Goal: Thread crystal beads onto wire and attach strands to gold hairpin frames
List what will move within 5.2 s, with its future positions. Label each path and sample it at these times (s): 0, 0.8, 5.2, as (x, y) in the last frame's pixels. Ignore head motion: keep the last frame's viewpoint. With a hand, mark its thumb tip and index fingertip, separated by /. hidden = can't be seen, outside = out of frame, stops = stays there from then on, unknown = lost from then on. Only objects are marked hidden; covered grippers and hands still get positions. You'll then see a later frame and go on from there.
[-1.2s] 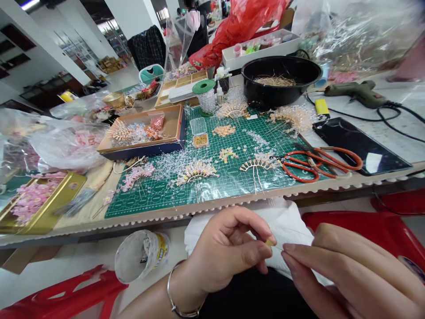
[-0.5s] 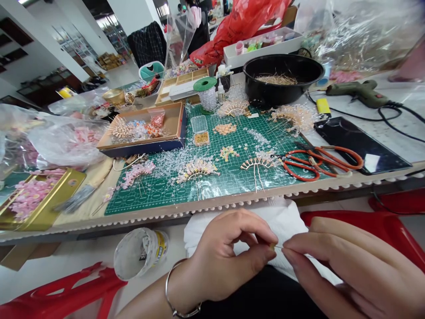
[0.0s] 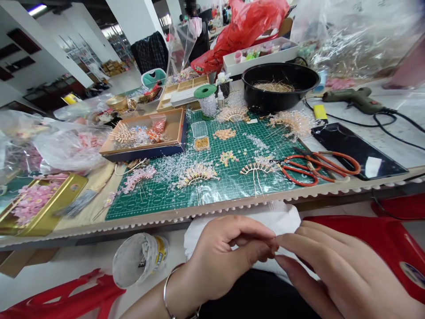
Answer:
left hand: (275, 249)/(278, 240) (253, 135)/(252, 142) (257, 138)/(257, 146)

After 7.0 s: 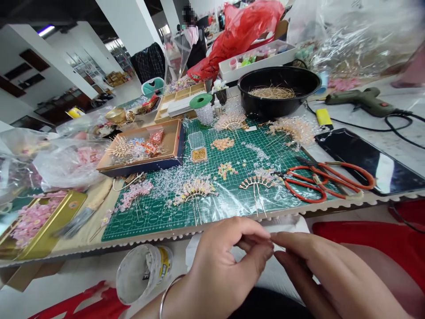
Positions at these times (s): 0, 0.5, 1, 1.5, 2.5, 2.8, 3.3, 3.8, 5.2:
thin wire strung with crystal beads: (273, 245) (299, 229) (312, 235) (295, 231) (264, 283) (260, 297) (263, 299) (264, 295) hidden
left hand: (274, 249)/(273, 244) (300, 227)/(292, 230) (292, 229)/(302, 235) (259, 151)/(257, 158) (243, 266)/(243, 263) (236, 281)/(236, 265) (251, 291)/(249, 278) (249, 288)/(248, 276) (170, 261)/(171, 254)
right hand: (285, 254)/(268, 247) (300, 229)/(300, 231) (318, 234)/(315, 245) (299, 230)/(311, 247) (272, 288)/(281, 318) (267, 304)/outside (271, 306)/outside (270, 303)/outside (299, 315)/outside

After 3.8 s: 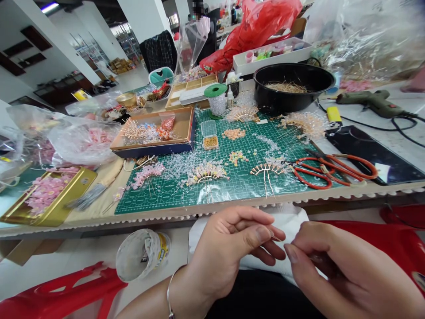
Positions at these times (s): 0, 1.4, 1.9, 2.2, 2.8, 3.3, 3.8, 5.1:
thin wire strung with crystal beads: (283, 243) hidden (288, 263) (286, 248) (232, 181) (237, 185) (216, 192) (244, 211)
left hand: (277, 229)/(273, 223) (202, 214)/(202, 209) (297, 272)/(279, 275) (280, 257)/(264, 258) (234, 199)/(229, 205) (238, 202)/(234, 205) (224, 202)/(220, 207) (251, 226)/(246, 234)
right hand: (288, 248)/(303, 269) (311, 259)/(316, 274) (297, 262)/(294, 272) (295, 248)/(292, 246) (244, 261)/(255, 275) (252, 258)/(255, 277) (291, 252)/(280, 252) (254, 236)/(255, 252)

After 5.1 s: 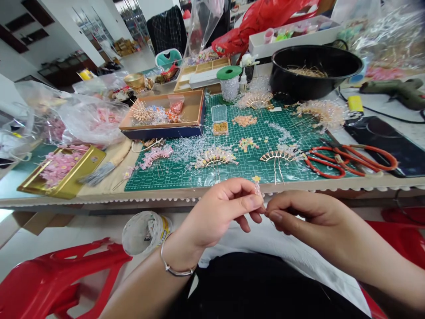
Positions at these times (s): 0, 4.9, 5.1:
thin wire strung with crystal beads: (258, 188) hidden (310, 187)
left hand: (266, 200)/(261, 208) (305, 136)/(303, 137) (311, 174)/(304, 170)

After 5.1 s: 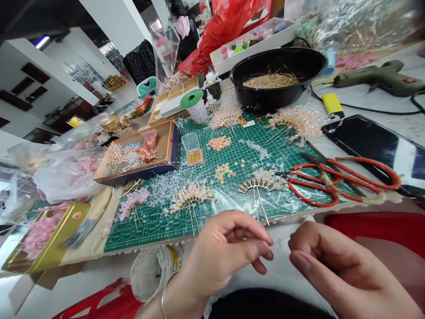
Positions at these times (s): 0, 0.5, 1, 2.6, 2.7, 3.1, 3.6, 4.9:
thin wire strung with crystal beads: (287, 252) (286, 285) (278, 281) hidden hidden (280, 278) (273, 313) hidden
left hand: (274, 253)/(266, 245) (274, 286)/(261, 267) (276, 291)/(283, 291) (239, 138)/(243, 144) (242, 138)/(246, 143) (259, 278)/(249, 264) outside/(249, 305) (229, 171)/(232, 175)
right hand: (287, 251)/(301, 275) (285, 286)/(308, 317) (277, 280)/(295, 309) unknown

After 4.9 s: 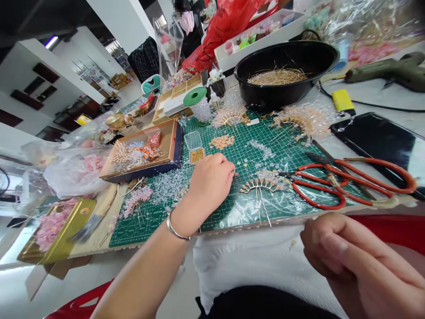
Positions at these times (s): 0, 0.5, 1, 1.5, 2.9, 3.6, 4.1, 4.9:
thin wire strung with crystal beads: hidden hidden hidden hidden (253, 302) (268, 262) hidden hidden
left hand: (231, 171)/(234, 175) (233, 170)/(235, 175) (229, 168)/(233, 174) (231, 168)/(234, 175) outside/(242, 303) (257, 252)/(259, 256) (195, 155)/(198, 160) (246, 263)/(245, 262)

